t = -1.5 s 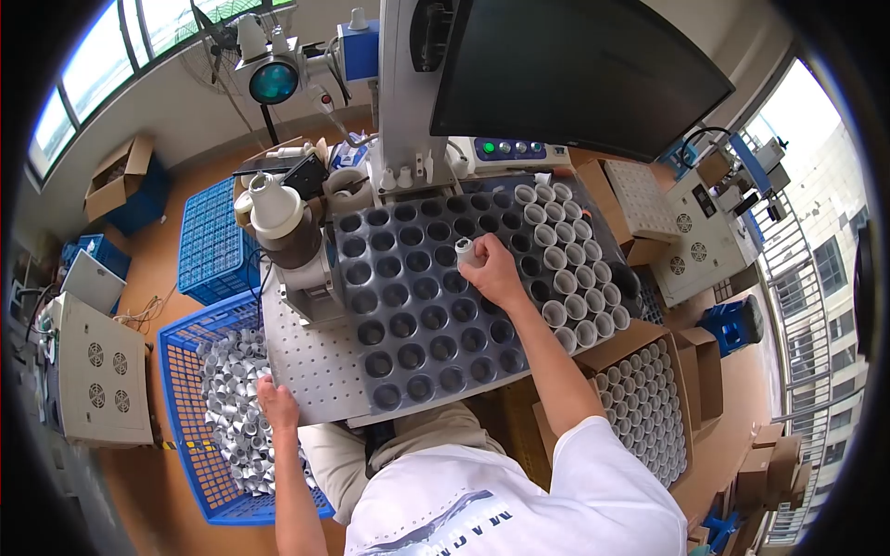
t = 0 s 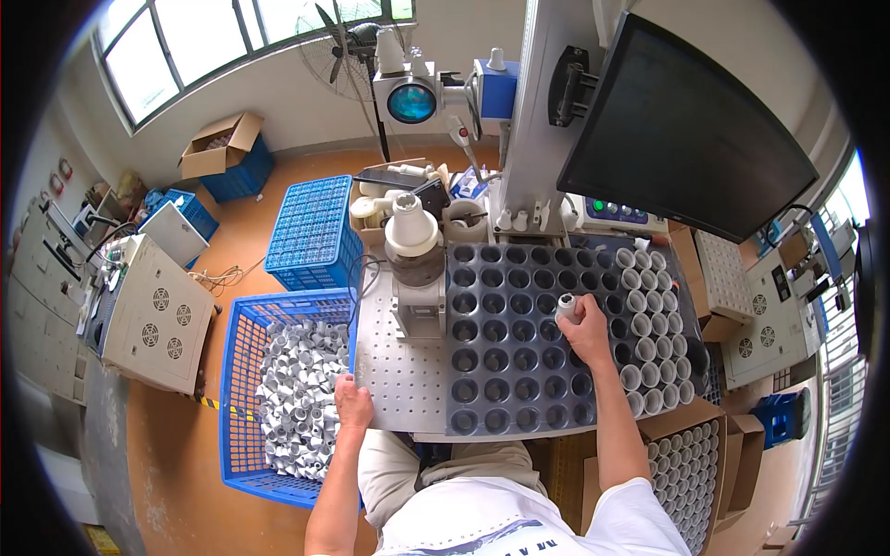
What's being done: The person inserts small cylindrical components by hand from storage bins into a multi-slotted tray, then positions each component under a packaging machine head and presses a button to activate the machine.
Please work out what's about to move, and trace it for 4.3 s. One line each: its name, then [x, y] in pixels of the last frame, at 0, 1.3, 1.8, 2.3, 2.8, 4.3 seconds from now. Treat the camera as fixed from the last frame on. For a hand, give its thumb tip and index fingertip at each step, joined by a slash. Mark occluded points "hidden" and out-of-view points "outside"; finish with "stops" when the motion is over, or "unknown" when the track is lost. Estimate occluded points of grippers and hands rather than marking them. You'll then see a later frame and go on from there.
white plastic lamp cup: [407, 220] [337, 241] hidden hidden hidden hidden
white plastic lamp cup: [567, 307] [431, 207] [406, 217] stops
white plastic lamp cup: [630, 377] [630, 377] [630, 377] [634, 367] [555, 301] [554, 302]
left hand: [358, 391]/[354, 383] [317, 234]/[340, 239] [370, 386]/[365, 378] [371, 389]/[365, 381] stops
right hand: [562, 318]/[583, 316] [426, 229]/[461, 227] [505, 331]/[516, 304] [624, 378]/[634, 352] [550, 309]/[566, 305] [547, 309]/[563, 307]

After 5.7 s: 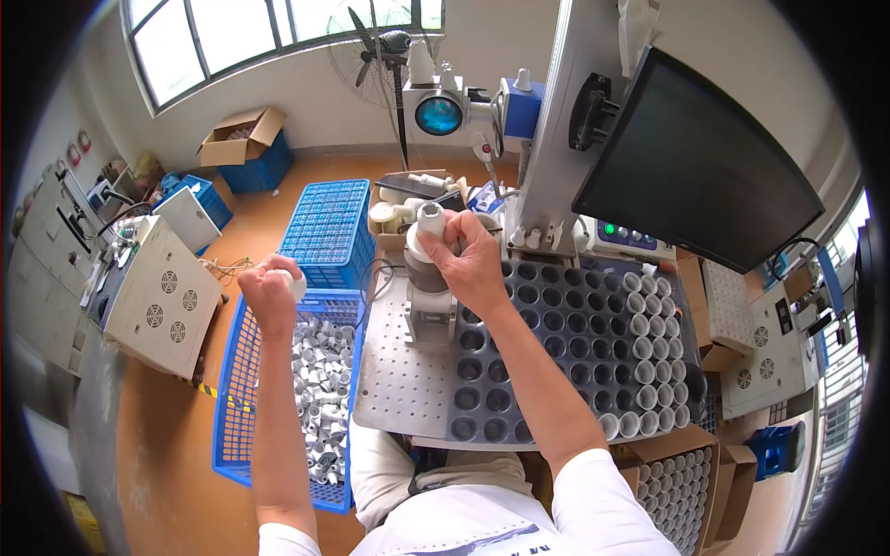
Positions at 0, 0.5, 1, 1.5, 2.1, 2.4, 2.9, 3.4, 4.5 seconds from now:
white plastic lamp cup: [608, 425] [608, 425] [606, 413] [573, 328] [576, 329] [576, 329] [576, 328] [576, 327] [429, 225]
left hand: [281, 279]/[297, 282] [390, 399]/[390, 377] stops
right hand: [425, 238]/[447, 238] [538, 395]/[551, 364] [607, 421]/[610, 398] [566, 337]/[584, 339] [568, 336]/[587, 340] [569, 336]/[587, 341] [569, 336]/[587, 340] [569, 336]/[587, 340] [433, 248]/[451, 247]

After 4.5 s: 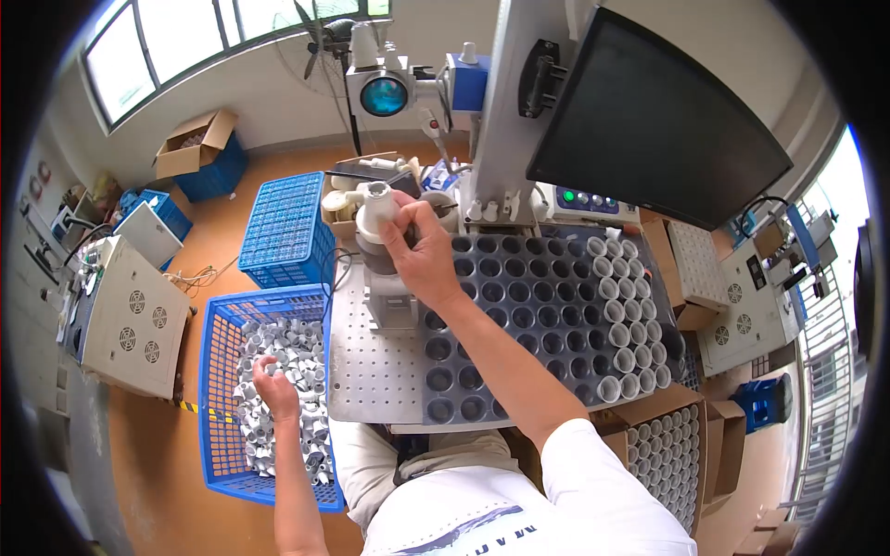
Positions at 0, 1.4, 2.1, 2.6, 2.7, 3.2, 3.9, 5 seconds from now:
white plastic lamp cup: [609, 388] [512, 293] [511, 293] [511, 293] [511, 293] [511, 293] [486, 224] [378, 208]
left hand: [276, 376]/[274, 360] [352, 395]/[348, 371] [351, 396]/[349, 373] [354, 395]/[349, 374] [354, 396]/[349, 374] [355, 395]/[350, 375] [366, 187]/[380, 177] [370, 399]/[355, 379]
right hand: [383, 228]/[401, 225] [506, 303]/[521, 293] [507, 301]/[517, 288] [507, 302]/[527, 302] [507, 303]/[528, 302] [508, 302]/[521, 292] [478, 238]/[494, 238] [590, 251]/[595, 232]

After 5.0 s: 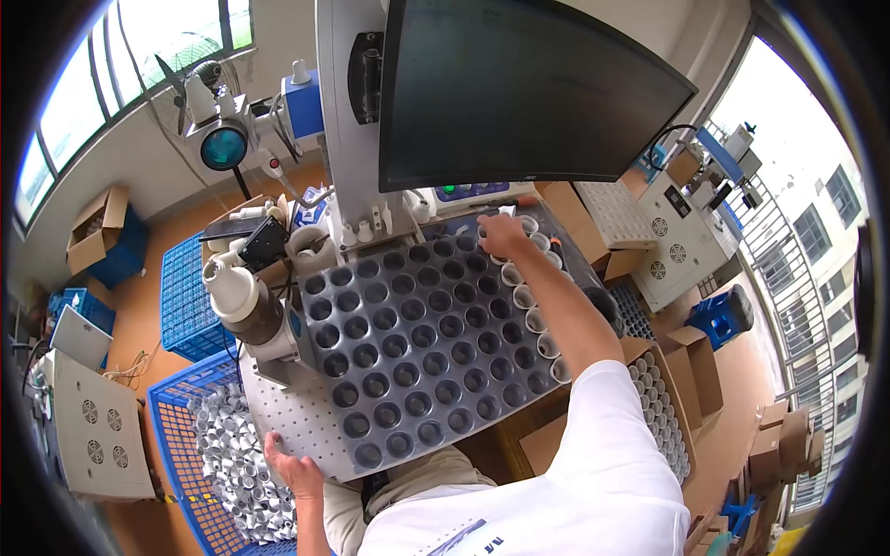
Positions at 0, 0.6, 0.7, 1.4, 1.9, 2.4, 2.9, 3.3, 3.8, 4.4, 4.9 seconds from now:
white plastic lamp cup: [227, 285] [227, 285] [227, 285] [227, 285] [227, 285] [227, 285] [227, 285] [151, 364] hidden hidden hidden
white plastic lamp cup: [487, 231] [402, 271] [404, 271] [402, 272] [401, 271] [402, 271] [398, 253] [220, 280] stops
white plastic lamp cup: [507, 229] [507, 229] [507, 229] [507, 229] [507, 229] [507, 229] [507, 229] [507, 229] [507, 229] [505, 214] [489, 234]
left hand: [304, 459]/[284, 444] [304, 462]/[280, 441] [303, 462]/[281, 441] [306, 461]/[292, 450] [306, 461]/[295, 453] [305, 461]/[294, 452] [198, 356]/[196, 324] [142, 365]/[158, 358] [287, 451]/[281, 450] stops
right hand: [482, 241]/[483, 219] [401, 281]/[417, 269] [402, 280]/[418, 270] [399, 280]/[418, 273] [399, 280]/[418, 273] [399, 280]/[419, 274] [394, 258]/[411, 259] [219, 297]/[248, 286] [417, 240]/[427, 218] [501, 226]/[510, 207] [488, 239]/[494, 219]

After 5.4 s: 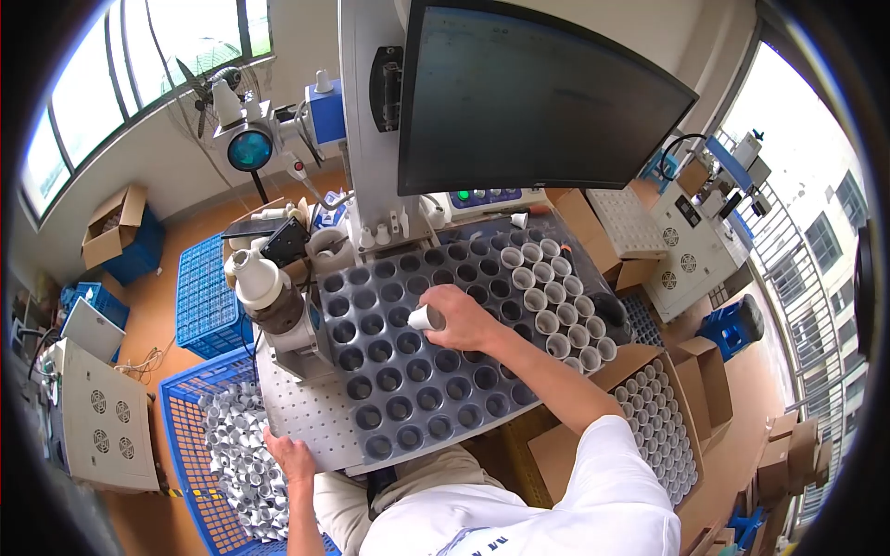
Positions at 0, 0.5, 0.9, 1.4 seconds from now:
white plastic lamp cup: [421, 318] [392, 329] stops
white plastic lamp cup: [435, 318] [448, 312] [465, 316] [435, 294]
left hand: [295, 442]/[288, 436] [209, 359]/[209, 328] [196, 300]/[207, 283] [197, 267]/[210, 253]
right hand: [432, 326]/[428, 297] [444, 319]/[452, 301] [461, 317]/[485, 315] [436, 288]/[462, 298]

